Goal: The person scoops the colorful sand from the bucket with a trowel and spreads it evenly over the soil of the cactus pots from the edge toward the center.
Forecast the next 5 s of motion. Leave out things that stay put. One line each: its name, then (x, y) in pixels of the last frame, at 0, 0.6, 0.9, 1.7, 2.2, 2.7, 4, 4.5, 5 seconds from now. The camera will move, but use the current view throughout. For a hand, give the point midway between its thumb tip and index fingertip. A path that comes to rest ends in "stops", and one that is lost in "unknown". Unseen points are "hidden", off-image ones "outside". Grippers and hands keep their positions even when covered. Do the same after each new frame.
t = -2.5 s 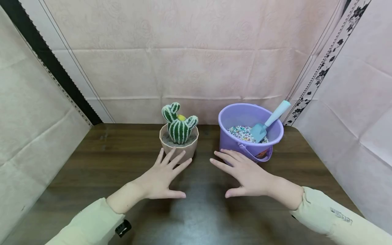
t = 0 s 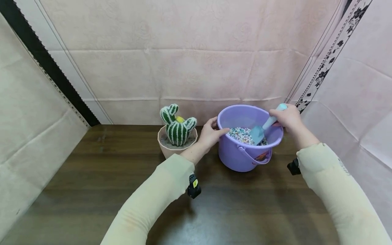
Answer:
light blue plastic trowel: (267, 125) (256, 127) (249, 125) (256, 121) (264, 120) (266, 121) (249, 122) (242, 125) (235, 127)
right hand: (272, 114) (262, 117) (259, 114) (272, 111) (280, 110) (284, 111) (269, 110) (263, 112) (257, 114)

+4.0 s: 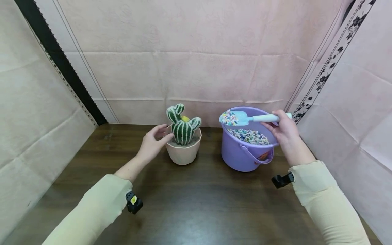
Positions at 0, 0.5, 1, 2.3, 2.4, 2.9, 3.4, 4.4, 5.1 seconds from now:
light blue plastic trowel: (252, 119) (246, 121) (240, 123) (224, 123) (223, 123) (218, 122) (215, 123) (215, 115) (224, 113)
left hand: (169, 130) (166, 133) (163, 136) stops
right hand: (272, 111) (265, 113) (259, 114) (239, 114) (238, 113) (231, 111) (227, 111) (226, 103) (237, 101)

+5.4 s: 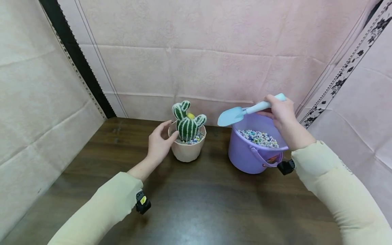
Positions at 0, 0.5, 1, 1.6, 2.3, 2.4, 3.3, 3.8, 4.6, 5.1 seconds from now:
light blue plastic trowel: (249, 110) (271, 109) (284, 114) (280, 125) (264, 130) (263, 129) (265, 124) (270, 122) (279, 123) (279, 122)
left hand: (174, 126) (206, 126) (228, 124) (234, 124) (234, 123) (235, 123) (234, 123) (235, 123) (234, 123) (225, 128)
right hand: (265, 99) (292, 98) (303, 103) (288, 117) (272, 121) (271, 120) (282, 115) (288, 114) (298, 116) (298, 116)

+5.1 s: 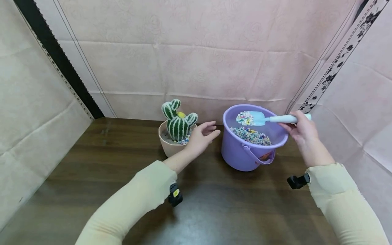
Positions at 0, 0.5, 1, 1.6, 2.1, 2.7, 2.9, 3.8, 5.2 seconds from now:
light blue plastic trowel: (271, 119) (267, 116) (261, 112) (253, 113) (249, 115) (240, 118) (235, 118) (222, 118) (218, 117)
left hand: (217, 127) (181, 131) (157, 130) (162, 134) (165, 132) (163, 131) (162, 129) (161, 127) (163, 130)
right hand: (290, 113) (286, 109) (280, 106) (272, 106) (268, 107) (257, 108) (252, 109) (237, 108) (230, 107)

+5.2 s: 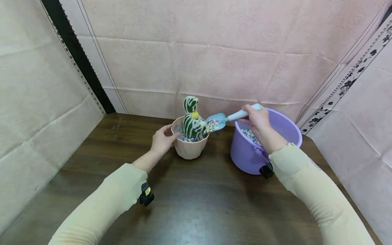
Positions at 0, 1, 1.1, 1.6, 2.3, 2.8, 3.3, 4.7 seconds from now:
light blue plastic trowel: (230, 118) (226, 112) (225, 111) (230, 110) (259, 107) (283, 113) (290, 122) (275, 135)
left hand: (174, 129) (173, 128) (173, 127) (171, 125) (181, 132) (216, 138) (233, 127) (239, 123)
right hand: (243, 108) (234, 104) (234, 103) (242, 101) (276, 98) (306, 105) (310, 113) (282, 127)

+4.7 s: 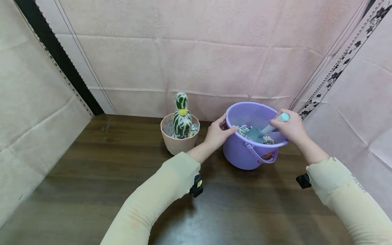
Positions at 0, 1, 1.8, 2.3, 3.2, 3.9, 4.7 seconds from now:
light blue plastic trowel: (266, 130) (258, 125) (264, 117) (271, 116) (273, 118) (271, 115) (265, 114)
left hand: (230, 120) (230, 120) (229, 119) (230, 119) (221, 135) (173, 128) (164, 124)
right hand: (272, 122) (273, 114) (283, 109) (291, 110) (294, 111) (293, 108) (286, 108)

